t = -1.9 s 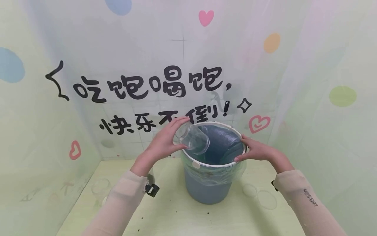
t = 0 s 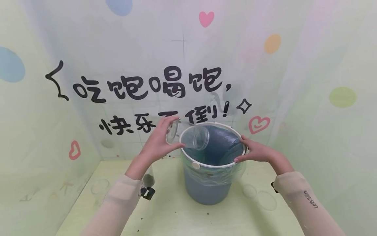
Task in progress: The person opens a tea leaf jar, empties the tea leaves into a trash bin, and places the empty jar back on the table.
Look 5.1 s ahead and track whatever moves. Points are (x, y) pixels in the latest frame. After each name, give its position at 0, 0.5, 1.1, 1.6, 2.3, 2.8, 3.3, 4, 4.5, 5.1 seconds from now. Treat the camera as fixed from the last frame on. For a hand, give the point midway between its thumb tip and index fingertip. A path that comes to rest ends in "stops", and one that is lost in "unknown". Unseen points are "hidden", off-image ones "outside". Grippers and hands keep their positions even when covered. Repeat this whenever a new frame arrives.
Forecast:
large clear plastic jar: (187, 134) (184, 131) (177, 127) (174, 124) (171, 121) (165, 120) (156, 121) (140, 126) (128, 130) (116, 135)
left hand: (177, 131) (170, 129) (162, 128) (163, 126) (159, 127) (152, 127) (148, 125) (133, 130) (124, 135) (114, 141)

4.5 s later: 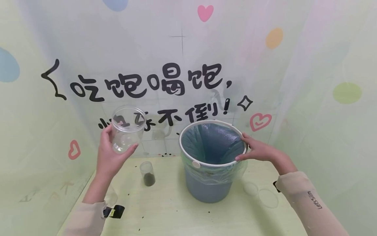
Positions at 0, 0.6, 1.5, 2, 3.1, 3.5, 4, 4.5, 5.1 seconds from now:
large clear plastic jar: (126, 130) (115, 135) (103, 151) (106, 159) (111, 173) (113, 175) (115, 179) (117, 183) (118, 187)
left hand: (122, 135) (112, 141) (102, 155) (103, 164) (107, 178) (110, 181) (112, 184) (114, 187) (114, 192)

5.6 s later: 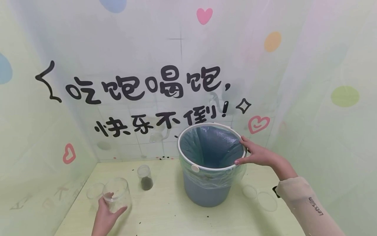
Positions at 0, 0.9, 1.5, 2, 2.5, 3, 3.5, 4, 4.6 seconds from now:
left hand: (112, 200) (115, 206) (115, 206) (114, 211) (115, 211) (129, 204) (135, 197) (137, 189) (140, 183)

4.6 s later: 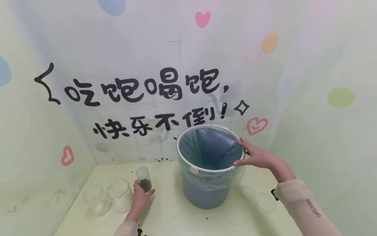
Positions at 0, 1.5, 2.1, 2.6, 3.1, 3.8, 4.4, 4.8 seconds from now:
small clear tea jar: (144, 180) (147, 172) (149, 162) (152, 154) (153, 148) (157, 143) (165, 140) (169, 141)
small translucent jar lid: (143, 172) (145, 164) (148, 152) (151, 143) (153, 136) (161, 130) (172, 129) (176, 131)
left hand: (139, 185) (144, 174) (147, 164) (149, 156) (151, 150) (155, 143) (161, 142) (164, 144)
right hand: (229, 152) (230, 152) (230, 152) (229, 153) (229, 153) (216, 139) (196, 132) (180, 129)

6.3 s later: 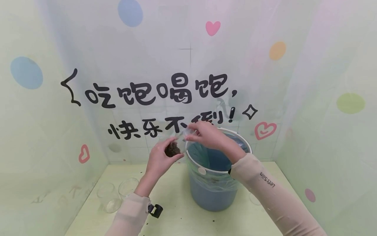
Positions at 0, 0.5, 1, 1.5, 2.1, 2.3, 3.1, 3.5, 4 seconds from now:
small translucent jar lid: (188, 134) (188, 135) (189, 136) (189, 137) (190, 138) (190, 138) (191, 140) stops

